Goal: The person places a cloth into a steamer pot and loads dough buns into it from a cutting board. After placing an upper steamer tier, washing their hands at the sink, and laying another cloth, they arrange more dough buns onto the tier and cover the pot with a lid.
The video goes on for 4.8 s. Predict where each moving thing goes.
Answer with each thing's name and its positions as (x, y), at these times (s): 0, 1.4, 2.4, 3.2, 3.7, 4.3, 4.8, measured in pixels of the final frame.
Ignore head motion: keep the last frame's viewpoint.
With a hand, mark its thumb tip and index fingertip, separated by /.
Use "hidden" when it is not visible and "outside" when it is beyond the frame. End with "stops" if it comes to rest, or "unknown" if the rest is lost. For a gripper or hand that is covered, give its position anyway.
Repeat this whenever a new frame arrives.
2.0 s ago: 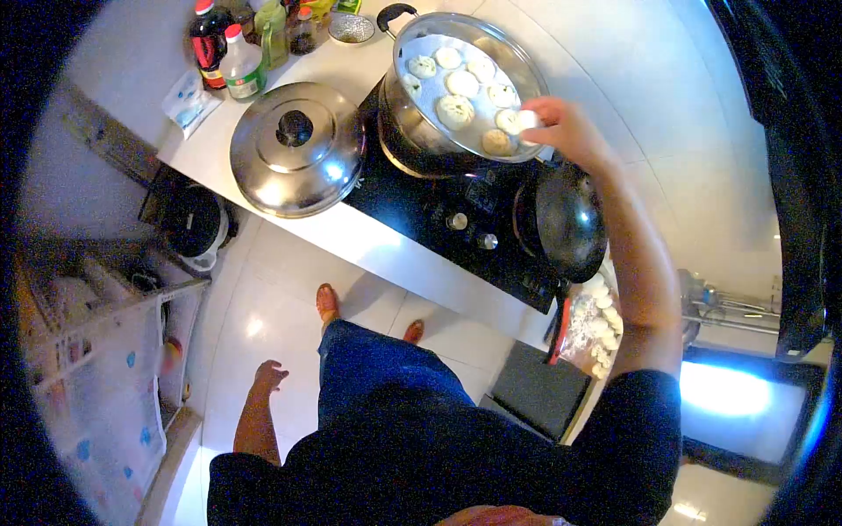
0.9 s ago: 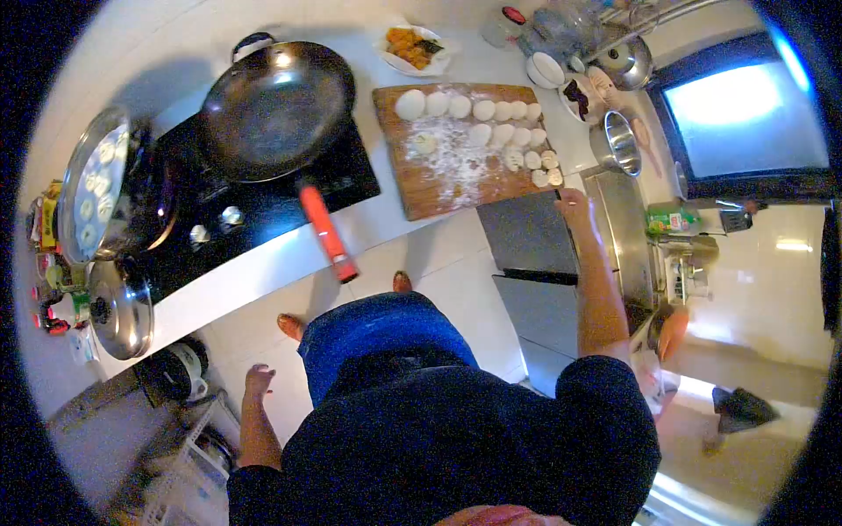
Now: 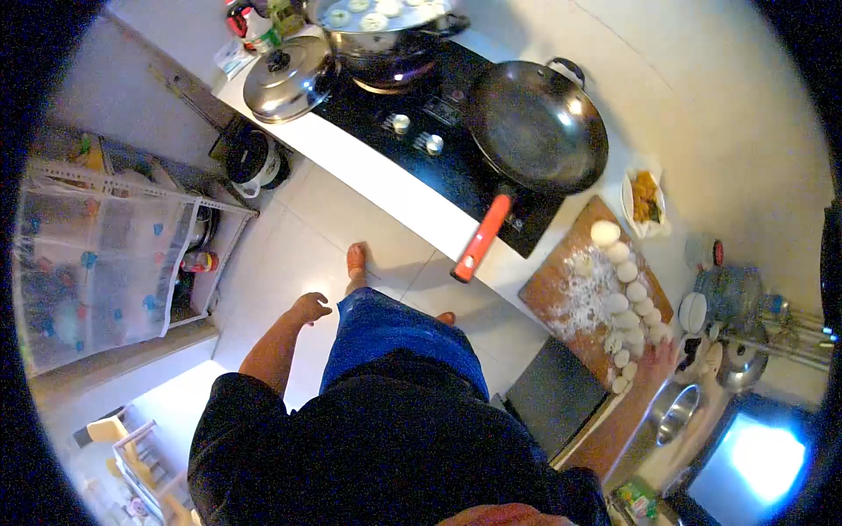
left hand: (330, 311)/(324, 303) (300, 247)/(300, 239) (336, 320)/(330, 309) (259, 265)/(259, 263) (262, 240)/(263, 238) (319, 253)/(317, 243) (328, 326)/(323, 311)
right hand: (659, 339)/(667, 331) (652, 323)/(665, 318) (646, 376)/(648, 371) (337, 17)/(332, 10) outside (644, 373)/(654, 367) (616, 358)/(632, 347)

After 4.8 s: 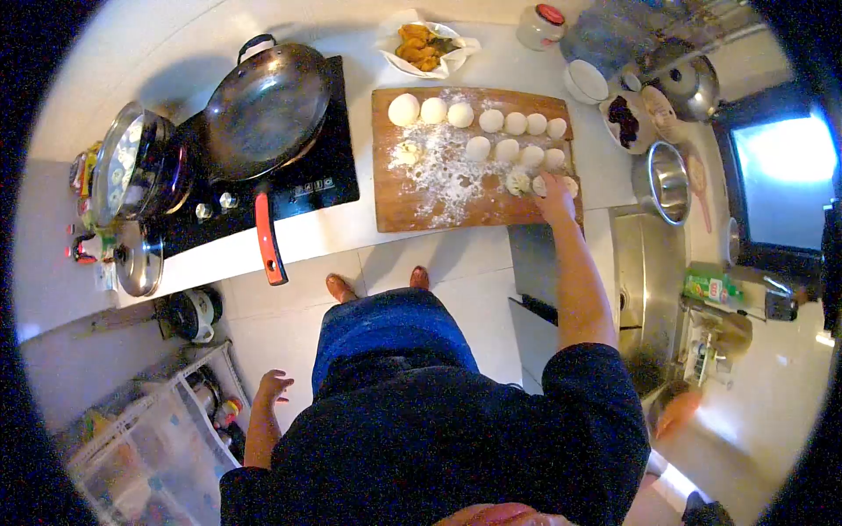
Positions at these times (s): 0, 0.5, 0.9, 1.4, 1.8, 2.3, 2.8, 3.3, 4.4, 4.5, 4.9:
pleated dough bun: (542, 185) (543, 192) (171, 114) (99, 188) (115, 170) (125, 172) (116, 183) (126, 176) stops
left hand: (293, 382)/(285, 374) (303, 387)/(297, 382) (278, 368)/(279, 365) (245, 385)/(247, 385) (249, 379)/(251, 378) (239, 373)/(241, 370) (242, 373)/(243, 371) (239, 372)/(240, 370) (234, 372)/(234, 368) (230, 372)/(230, 370) (218, 361)/(219, 358)
right hand: (538, 195)/(543, 172) (539, 167)/(545, 154) (169, 129)/(169, 98) (97, 197)/(92, 189) (109, 172)/(108, 164) (117, 174)/(119, 167) (107, 184)/(110, 178) (121, 177)/(122, 171) (115, 162)/(120, 154) (115, 158)/(120, 151) (110, 171)/(110, 168)

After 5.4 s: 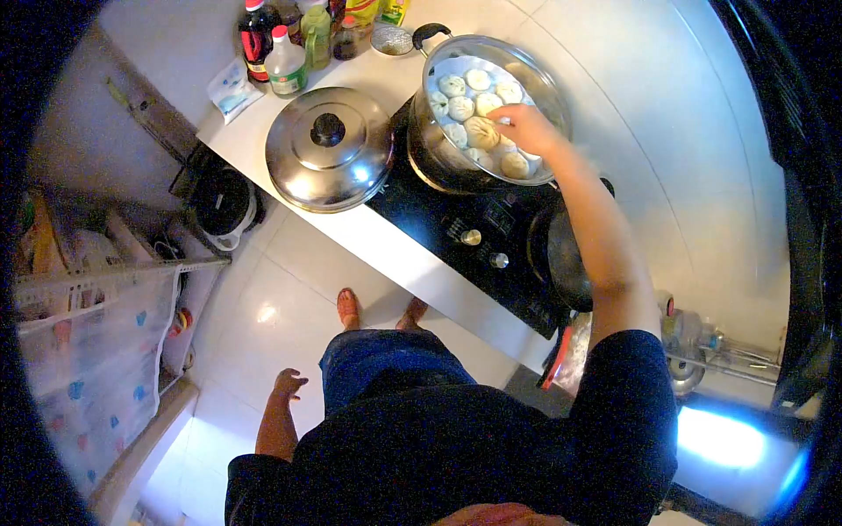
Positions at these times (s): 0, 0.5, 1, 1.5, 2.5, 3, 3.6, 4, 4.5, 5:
translucent plastic curtain with cartoon prints: (92, 368) (92, 368) (92, 368) (92, 368) (92, 368) (92, 368) (92, 368) hidden hidden (63, 386)
left hand: (307, 381)/(299, 376) (296, 347)/(290, 341) (301, 326)/(294, 313) (355, 368)/(349, 356) (363, 400)/(351, 390) (363, 491)/(349, 494) (147, 511)/(144, 516) unknown
right hand: (500, 130)/(493, 120) (597, 185)/(599, 171) (623, 372)/(626, 357) (587, 426)/(584, 430) (533, 406)/(534, 395) (442, 430)/(435, 416) (252, 473)/(243, 460) (136, 522)/(131, 521) unknown

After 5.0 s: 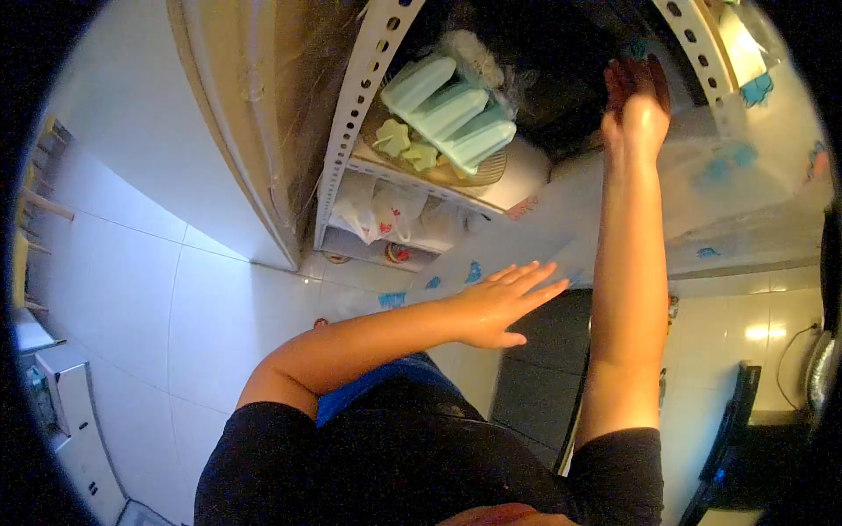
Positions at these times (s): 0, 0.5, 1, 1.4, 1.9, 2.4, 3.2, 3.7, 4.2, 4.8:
perforated metal steamer tray: hidden hidden (621, 145) (563, 163) (482, 472) (611, 454) (657, 420) (656, 404) stops
translucent plastic curtain with cartoon prints: (579, 230) (596, 212) (571, 222) stops
left hand: (524, 334)/(564, 284) (520, 293)/(546, 236) (538, 223)/(541, 161) (509, 193)/(505, 154) (449, 490)/(460, 493) (568, 482)/(576, 474) (654, 419)/(656, 410) (641, 368)/(641, 360) (643, 374)/(644, 368) (637, 407)/(636, 405)
right hand: (639, 65)/(646, 59) (611, 2)/outside (665, 93)/(672, 87) (583, 280)/(595, 277) (497, 487)/(513, 471) (594, 475)/(610, 468) (654, 425)/(654, 427) (661, 402)/(660, 406) (658, 403)/(657, 407) (646, 447)/(647, 446)

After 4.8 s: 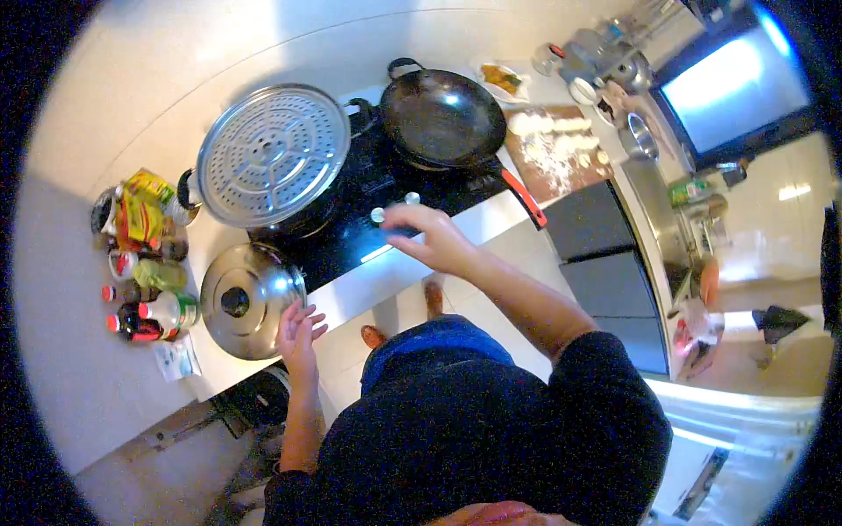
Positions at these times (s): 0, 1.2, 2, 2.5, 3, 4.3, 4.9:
pleated dough bun: hidden (535, 150) (535, 150) (535, 150) (535, 150) (544, 160) (551, 168)
left hand: (306, 319)/(300, 303) (558, 221)/(546, 210) (531, 195)/(521, 197) (538, 195)/(531, 196) (546, 171)/(535, 157) (563, 163)/(556, 151) (573, 164)/(567, 155)
right hand: (393, 242)/(389, 227) (615, 230)/(612, 222) (603, 152)/(601, 152) (598, 150)/(597, 151) (602, 151)/(599, 140) (600, 155)/(597, 144) (623, 155)/(621, 153)

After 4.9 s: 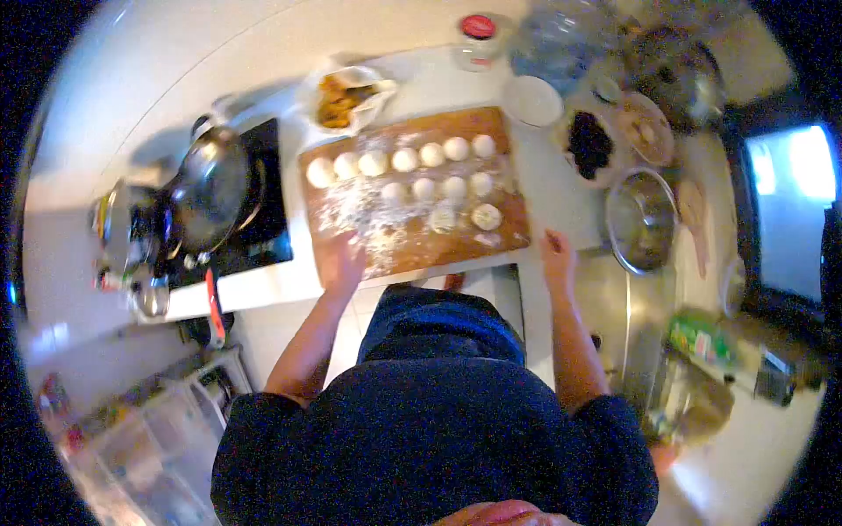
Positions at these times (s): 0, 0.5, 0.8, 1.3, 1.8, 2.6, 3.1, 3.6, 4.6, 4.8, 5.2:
white mesh steamer cloth: (349, 99) (349, 99) (337, 97) (303, 108) (307, 95) (413, 97) (610, 347) (622, 381) (613, 386) (623, 374) (610, 385)
pile of orange and dark food pieces: (342, 100) (342, 100) (342, 100) (318, 107) (337, 108) stops
left hand: (362, 250)/(353, 234) (304, 167)/(299, 168) (301, 112)/(300, 124) (272, 104)/(275, 105) (273, 74)/(279, 75) (365, 67)/(381, 45) (613, 355)/(617, 348) (628, 374)/(627, 375) (637, 380)/(637, 381) (645, 377)/(646, 380) (643, 382)/(639, 384)
right hand: (541, 239)/(546, 231) (518, 201)/(524, 193) (403, 133)/(403, 118) (338, 126)/(335, 124) (340, 115)/(339, 114) (485, 154)/(488, 150) (605, 407)/(610, 403) (657, 366)/(664, 364) (628, 370)/(632, 364) stops

